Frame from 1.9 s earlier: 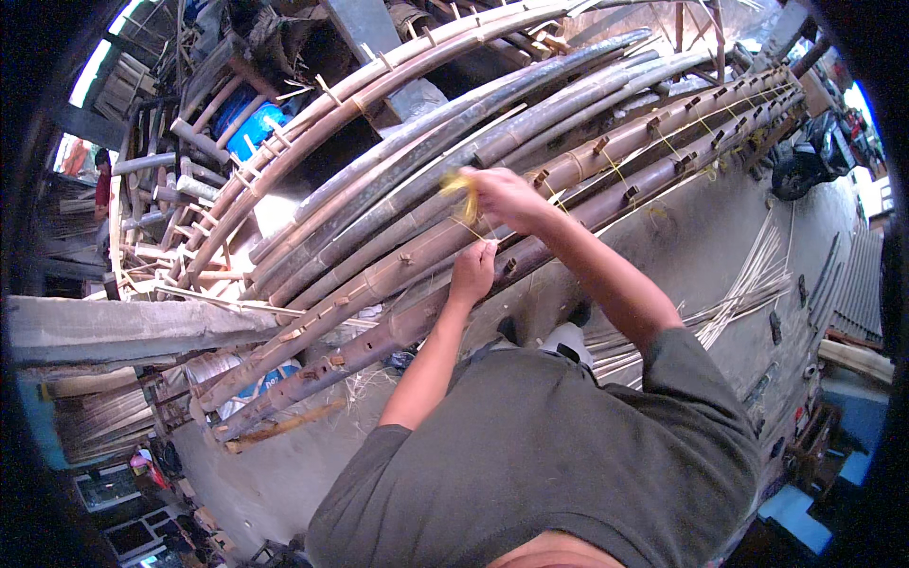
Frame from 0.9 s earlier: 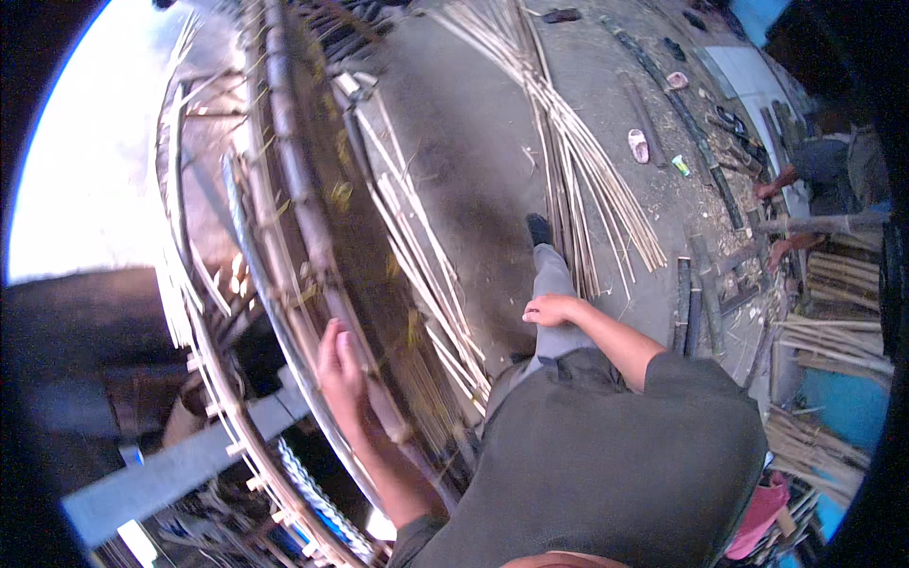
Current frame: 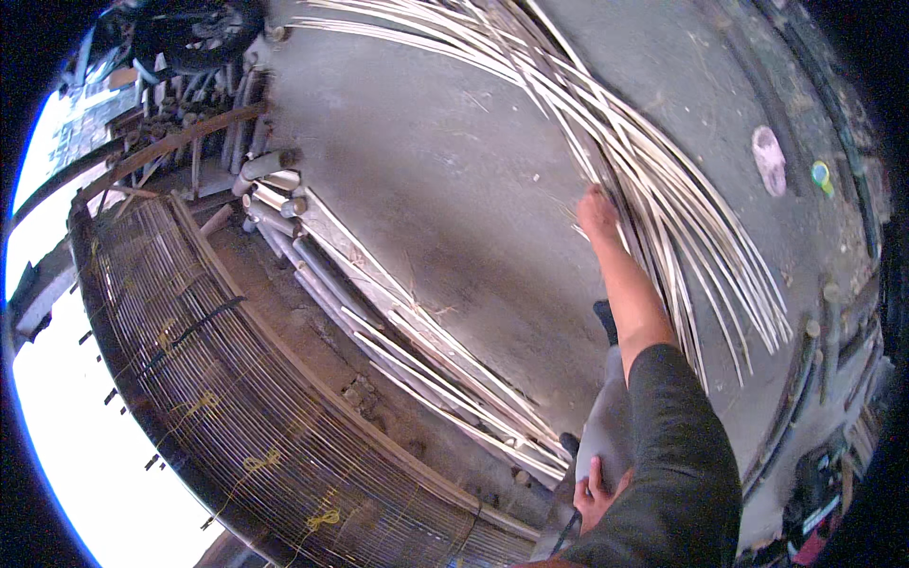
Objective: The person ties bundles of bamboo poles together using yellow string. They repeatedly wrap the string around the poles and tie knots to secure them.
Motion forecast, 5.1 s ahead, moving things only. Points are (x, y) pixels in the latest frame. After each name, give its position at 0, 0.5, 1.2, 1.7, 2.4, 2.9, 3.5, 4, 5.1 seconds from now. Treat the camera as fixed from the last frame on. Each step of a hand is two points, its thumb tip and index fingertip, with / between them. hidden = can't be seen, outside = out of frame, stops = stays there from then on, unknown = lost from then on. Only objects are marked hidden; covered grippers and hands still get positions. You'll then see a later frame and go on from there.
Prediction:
long thin bamboo strip: (596, 199) (577, 186) hidden outside (87, 436) (76, 358) stops
yellow string bundle: hidden hidden hidden hidden (170, 266) (170, 266) (145, 268) (90, 175) (83, 305)
yellow string bundle: hidden hidden hidden hidden (126, 239) (126, 239) (126, 239) (126, 239) (89, 286)
left hand: (641, 489)/(629, 465) (652, 487)/(644, 464) outside outside (108, 398)/(111, 392) (95, 307)/(100, 304) (100, 289)/(105, 293) (96, 295)/(101, 294) (89, 251)/(94, 254)
right hand: (591, 199)/(598, 191) (592, 200)/(584, 198) outside outside/(291, 567) (91, 350)/(101, 353) (84, 262)/(91, 266) (71, 299)/(76, 302) (68, 314)/(73, 298) (74, 301)/(79, 296)

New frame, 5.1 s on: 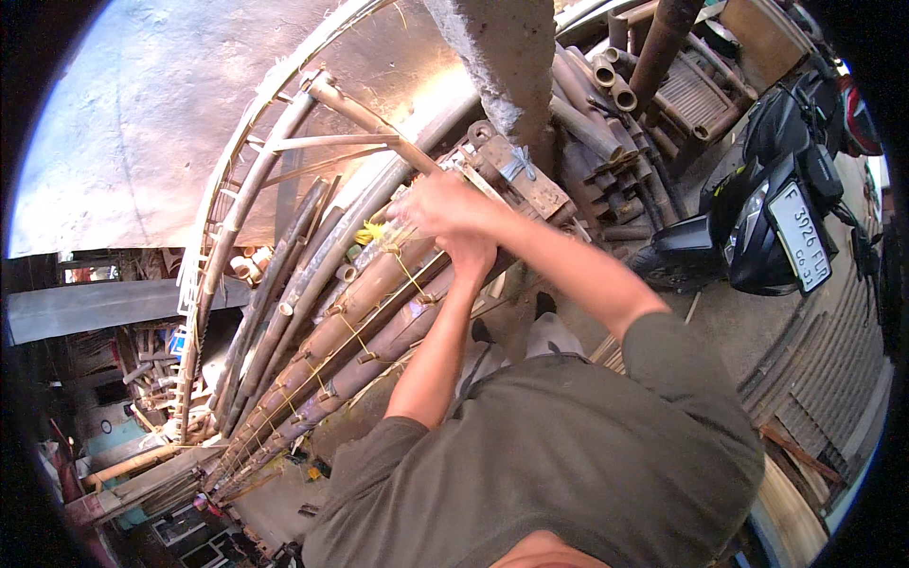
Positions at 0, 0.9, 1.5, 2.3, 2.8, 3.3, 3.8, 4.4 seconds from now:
yellow string bundle: (433, 213) (536, 242) (457, 236) hidden hidden hidden hidden hidden
yellow string bundle: (352, 331) (325, 345) (308, 354) (342, 339) (338, 348) (338, 348) (338, 348) hidden
yellow string bundle: hidden hidden (311, 373) (248, 372) (217, 371) (347, 438) (313, 373) (313, 373)
left hand: (490, 217)/(483, 213) (435, 158)/(433, 158) (365, 319)/(371, 312) (331, 263)/(334, 259) (330, 359)/(328, 346) (314, 351)/(320, 350) (288, 333)/(291, 328) (297, 382)/(303, 375)
right hand: (411, 207)/(418, 204) (636, 307)/(621, 296) (301, 311)/(309, 300) (364, 408)/(366, 398) (262, 372)/(273, 368) (343, 417)/(359, 416) (326, 436)/(324, 427) (255, 369)/(268, 368)

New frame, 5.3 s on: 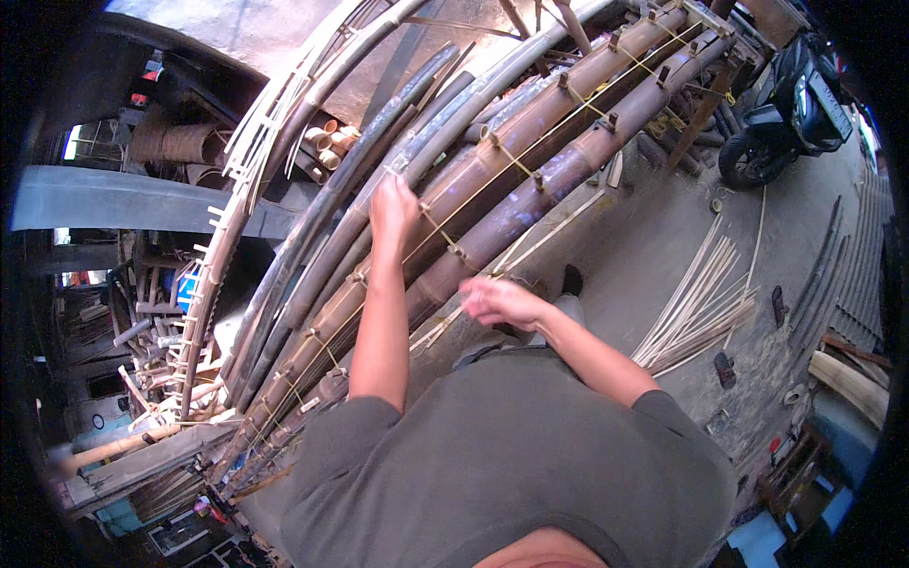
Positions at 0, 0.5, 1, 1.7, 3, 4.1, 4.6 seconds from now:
yellow string bundle: (445, 236) (517, 161) (517, 161) hidden hidden hidden hidden
yellow string bundle: (435, 222) (437, 217) (438, 227) (453, 216) hidden hidden hidden
yellow string bundle: hidden (375, 292) (356, 305) (331, 322) (358, 319) hidden hidden
left hand: (418, 183)/(409, 181) (431, 227)/(432, 224) (398, 164)/(407, 164) (383, 286)/(377, 277) (340, 353)/(337, 339) (303, 289)/(310, 285) (314, 380)/(312, 372)
right hand: (482, 284)/(472, 290) (376, 188)/(398, 199) (461, 315)/(471, 313) (309, 295)/(327, 284) (332, 377)/(325, 373) (355, 411)/(358, 401) (316, 414)/(311, 416)

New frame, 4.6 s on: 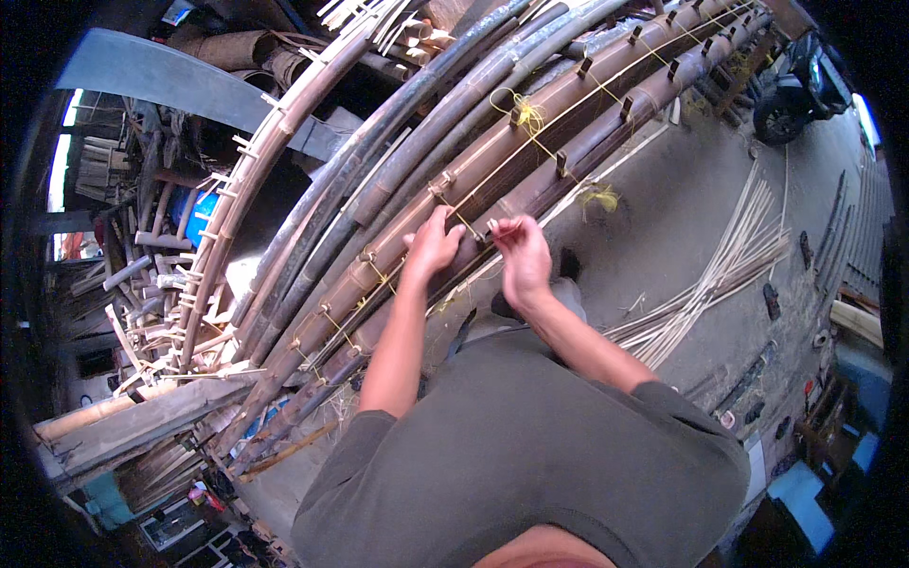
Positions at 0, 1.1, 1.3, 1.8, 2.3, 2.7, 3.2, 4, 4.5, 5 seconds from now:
yellow string bundle: hidden hidden hidden hidden hidden hidden hidden hidden (372, 372) (233, 358)
yellow string bundle: (470, 227) (453, 217) (464, 210) (464, 210) (464, 210) (464, 210) hidden hidden hidden hidden
yellow string bundle: (381, 275) (381, 275) (381, 275) (260, 275) (388, 291) (383, 277) (383, 277) (383, 277) hidden hidden
yellow string bundle: hidden hidden hidden (323, 338) (323, 338) (323, 338) (261, 354) (337, 326) (327, 336) (327, 336)
left hand: (457, 217)/(448, 212) (409, 157)/(408, 157) (382, 193)/(378, 185) (393, 270)/(393, 264) (368, 248)/(379, 248) (347, 225)/(347, 217) (350, 320)/(347, 309) (319, 256)/(321, 253) (329, 359)/(329, 349) (320, 353)/(329, 347)
right hand: (508, 225)/(496, 231) (486, 294)/(492, 288) (430, 339)/(431, 333) (338, 244)/(361, 233) (395, 345)/(415, 345) (393, 366)/(391, 356) (290, 318)/(310, 308) (390, 366)/(395, 360) (297, 363)/(296, 368) (262, 397)/(288, 406)

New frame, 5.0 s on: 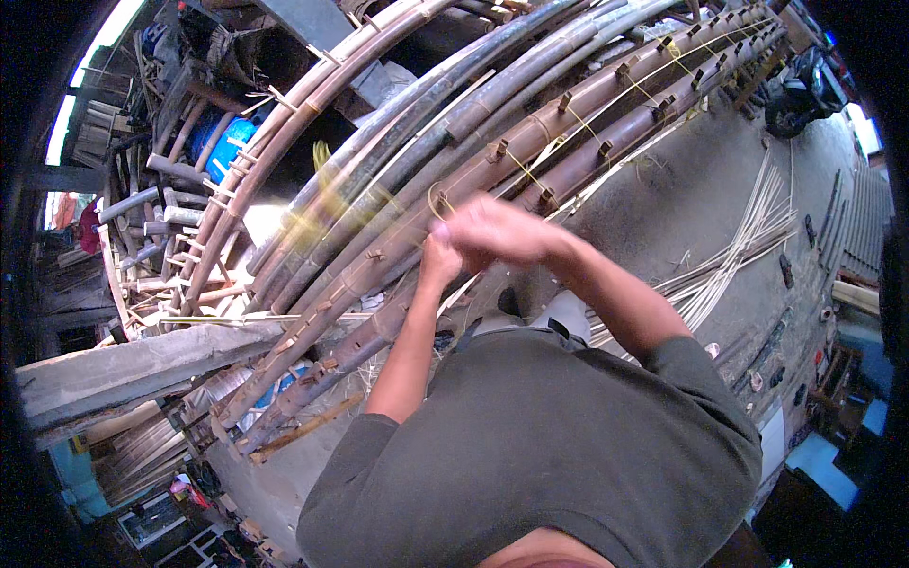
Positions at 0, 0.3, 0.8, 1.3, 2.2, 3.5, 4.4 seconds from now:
long pale bamboo strip: hidden hidden hidden hidden (671, 307) (675, 73) (711, 33)
yellow string bundle: (338, 206) (433, 205) (463, 233) hidden hidden hidden hidden
left hand: (460, 224)/(465, 223) (459, 227)/(464, 224) (418, 151)/(420, 152) (581, 105)/(573, 97) (685, 300)/(684, 289) (698, 85)/(687, 103) (748, 20)/(739, 11)
right hand: (435, 223)/(470, 246) (503, 194)/(505, 218) (509, 323)/(523, 320) (642, 270)/(637, 270) (694, 304)/(693, 307) (731, 67)/(724, 64) (779, 95)/(775, 97)

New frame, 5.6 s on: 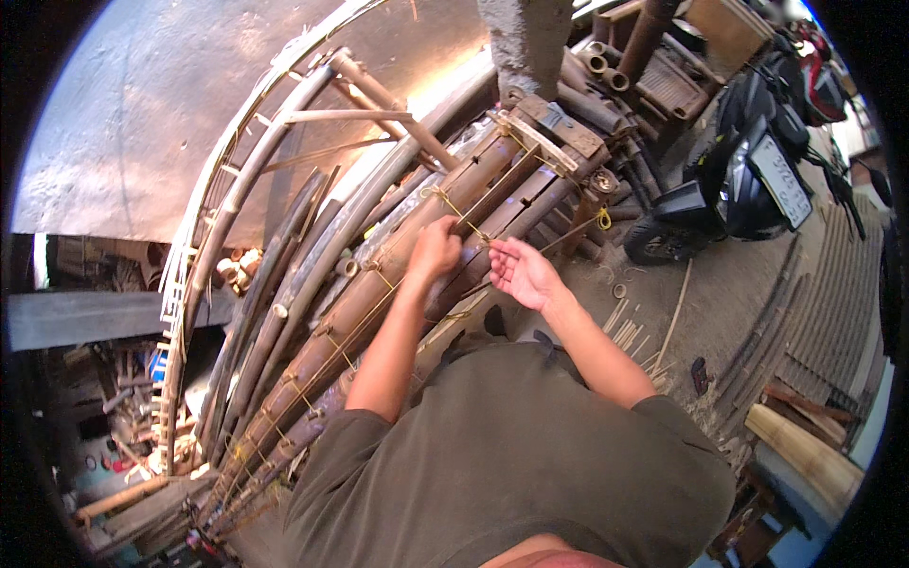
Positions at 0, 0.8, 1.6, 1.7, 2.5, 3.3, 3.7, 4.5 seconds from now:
long pale bamboo strip: (381, 301) (359, 333) (359, 333) (359, 333) (359, 333) (359, 333) (359, 333) hidden
yellow string bundle: (466, 224) (492, 302) (459, 219) stops
yellow string bundle: (527, 148) (527, 148) (627, 180) (564, 151) (554, 142) (509, 167) (509, 167) hidden
yellow string bundle: hidden (397, 286) (397, 286) hidden hidden (322, 275) (363, 258) (401, 286)
left hand: (456, 233)/(453, 225) (461, 223)/(461, 225) (526, 174)/(512, 167) (510, 180)/(500, 176) (467, 99)/(471, 103) (406, 293)/(396, 282) (393, 288)/(397, 281) (343, 328)/(343, 321)
right hand: (513, 243)/(499, 247) (480, 299)/(499, 293) (603, 168)/(590, 172) (485, 162)/(476, 169) (564, 233)/(576, 233) (347, 311)/(347, 311) (346, 293)/(365, 305) (386, 365)/(380, 369)

